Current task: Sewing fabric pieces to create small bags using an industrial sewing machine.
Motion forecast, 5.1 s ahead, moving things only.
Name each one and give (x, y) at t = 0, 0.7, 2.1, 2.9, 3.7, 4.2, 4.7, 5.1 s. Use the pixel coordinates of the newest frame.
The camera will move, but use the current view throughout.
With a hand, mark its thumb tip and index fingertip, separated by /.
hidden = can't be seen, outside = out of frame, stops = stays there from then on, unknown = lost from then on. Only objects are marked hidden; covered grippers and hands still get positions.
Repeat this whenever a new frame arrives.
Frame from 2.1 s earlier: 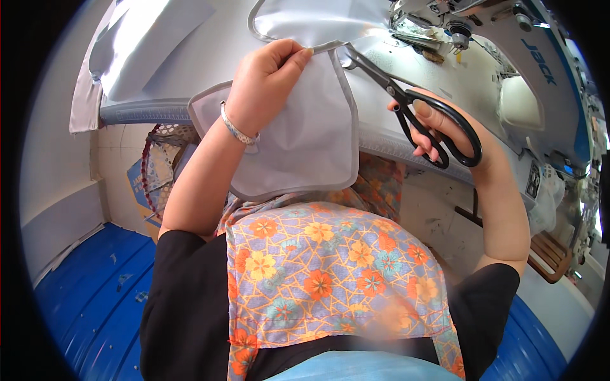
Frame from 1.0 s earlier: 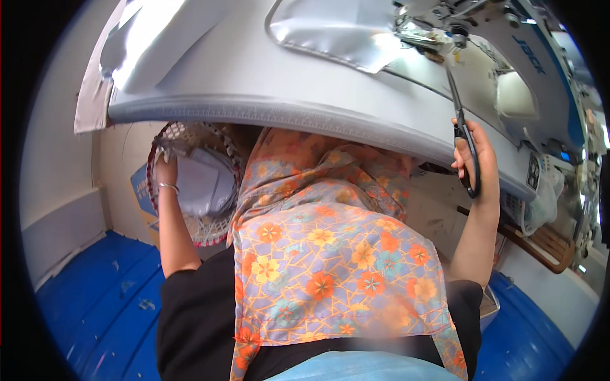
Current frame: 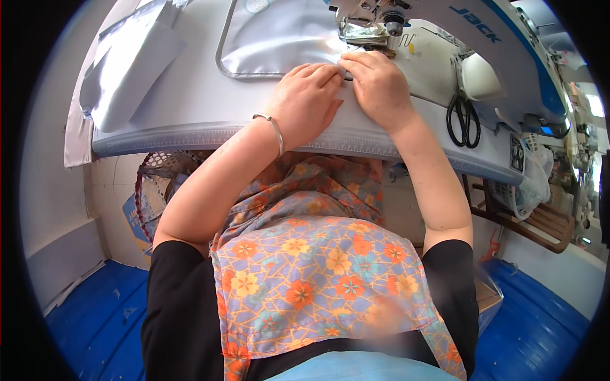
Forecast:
black scissors: (462, 112) (462, 112) (444, 130) (295, 86) (338, 109) (339, 115) (396, 115) (460, 120)
white fabric piece with blue circle print: (281, 36) (291, 14) (265, 30) (263, 57) (267, 88) (270, 90) (271, 11) (271, 11)
left hand: (337, 100)/(339, 78) (340, 63)/(342, 55) outside (215, 35)/(215, 32) (253, 23)/(267, 17) (259, 30)/(274, 23) (184, 36)/(192, 32) (225, 139)/(229, 132)
right hand: (357, 74)/(341, 60) (364, 65)/(351, 49) (443, 157)/(451, 119) (304, 107)/(310, 52) (350, 142)/(340, 91) (367, 132)/(345, 93) (399, 131)/(394, 97) (462, 125)/(471, 113)

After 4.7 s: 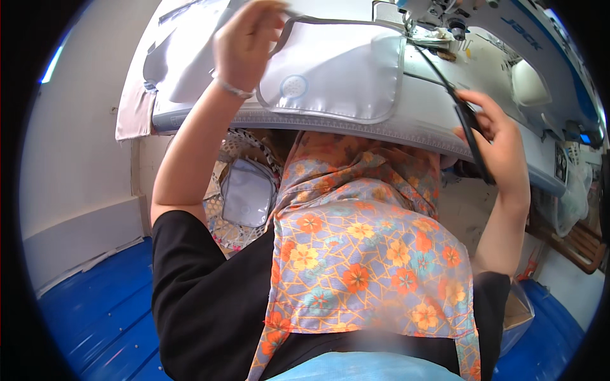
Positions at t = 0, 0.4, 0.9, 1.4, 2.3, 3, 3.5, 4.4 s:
black scissors: (462, 110) (511, 125) (510, 115) stops
white fabric piece with orange flower print: hidden hidden hidden hidden (213, 23) (198, 28) (106, 115) (331, 80)
left hand: (267, 22)/(275, 19) (302, 121)/(306, 115) (269, 125)/(273, 120) (343, 162)/(347, 143) (175, 37)/(179, 33) (201, 36)/(203, 38) (102, 132)/(105, 128) (375, 88)/(379, 72)
right hand: (462, 127)/(457, 97) (513, 130)/(520, 119) (424, 101)/(420, 85) (425, 101)/(420, 87) (426, 104)/(423, 90) (278, 56)/(265, 42) (228, 53)/(224, 28) (399, 98)/(389, 76)

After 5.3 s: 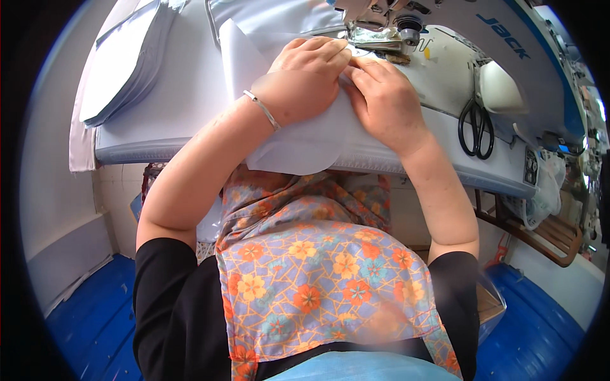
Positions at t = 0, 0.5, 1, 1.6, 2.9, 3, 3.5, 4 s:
white fabric piece with orange flower print: (286, 100) (286, 90) (276, 54) (284, 41) (286, 35) (285, 35) (285, 62) (305, 34)
left hand: (332, 73)/(350, 52) (305, 134)/(317, 95) (224, 93)/(241, 73) (234, 86)/(244, 70) (245, 73)/(258, 55) (245, 74)/(257, 57) (318, 137)/(326, 122) (304, 76)/(320, 59)

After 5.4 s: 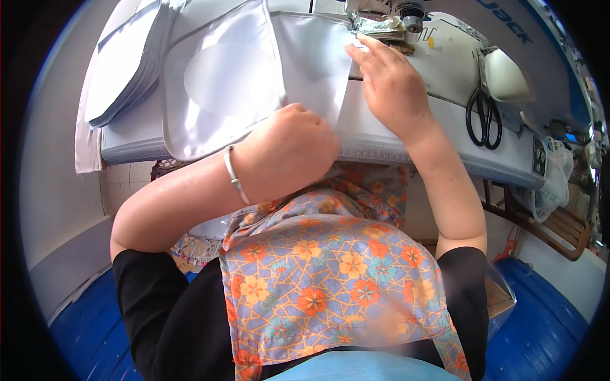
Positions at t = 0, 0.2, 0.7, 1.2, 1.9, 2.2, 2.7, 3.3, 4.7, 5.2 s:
black scissors: (482, 110) (482, 110) (482, 110) (482, 111) (328, 188) (327, 190) (333, 188) (482, 148) (483, 116) (483, 116)
white fabric piece with blue circle print: (224, 86) (226, 98) (238, 108) (194, 189) (263, 205) (266, 202) (267, 196) (178, 213) hidden (206, 214)
white fabric piece with orange flower print: (310, 67) (314, 70) (321, 74) (269, 91) (249, 104) (249, 104) (249, 104) (249, 104) (285, 34) (277, 10)
left hand: (308, 153)/(307, 149) (329, 160)/(329, 153) (335, 184)/(336, 173) (297, 176)/(304, 158) (267, 159)/(260, 155) (268, 162)/(262, 157) (261, 161)/(257, 157) (171, 183)/(170, 181) (334, 100)/(346, 84) (331, 42)/(342, 34)
right hand: (364, 68)/(353, 50) (362, 72)/(348, 60) (367, 72)/(353, 58) (488, 127)/(493, 107) (328, 230)/(328, 174) (328, 226)/(327, 173) (338, 209)/(326, 171) (477, 138)/(480, 121) (377, 71)/(357, 55) (371, 60)/(357, 44)

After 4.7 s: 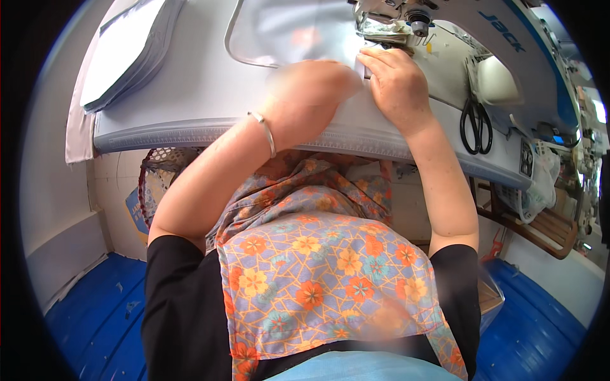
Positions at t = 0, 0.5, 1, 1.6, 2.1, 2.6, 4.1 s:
white fabric piece with orange flower print: (294, 29) (284, 6) outside stops
white fabric piece with orange print: hidden hidden (131, 43) (98, 62) (144, 30) (53, 121) (292, 117)
left hand: (336, 96)/(348, 81) (335, 41)/(346, 34) (134, 49)/(135, 50) (96, 58)/(101, 56) (161, 37)/(162, 32) (55, 133)/(50, 133) (174, 260)/(176, 258)
right hand: (377, 71)/(359, 55) (372, 60)/(360, 44) (379, 66)/(368, 54) (383, 65)/(373, 54) (313, 67)/(295, 51) (132, 76)/(135, 52) (313, 134)/(302, 105)

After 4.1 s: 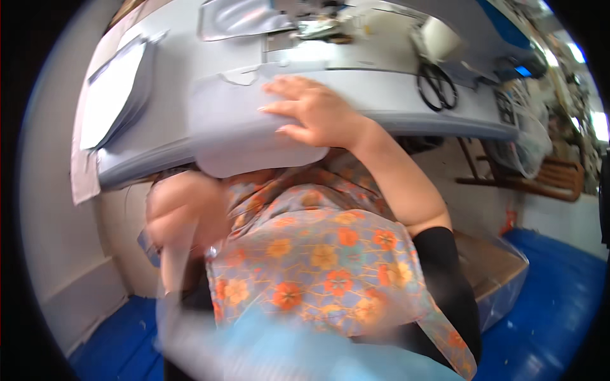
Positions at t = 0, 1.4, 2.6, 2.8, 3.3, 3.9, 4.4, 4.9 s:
white fabric piece with orange print: (257, 122) (247, 101) (238, 50) (230, 62) (243, 69) (243, 46) (248, 66) (237, 48)
left hand: (165, 244)/(166, 242) (289, 60)/(297, 43) (215, 87)/(224, 73) (231, 101)/(236, 88) (285, 116)/(289, 101) (223, 80)/(231, 63) (279, 123)/(282, 110) (283, 81)/(292, 68)
right hand: (279, 132)/(264, 110) (309, 69)/(301, 59) (303, 71)/(295, 53) (302, 72)/(295, 53) (311, 69)/(300, 58) (304, 69)/(295, 53) (310, 69)/(299, 55) (312, 66)/(302, 57)

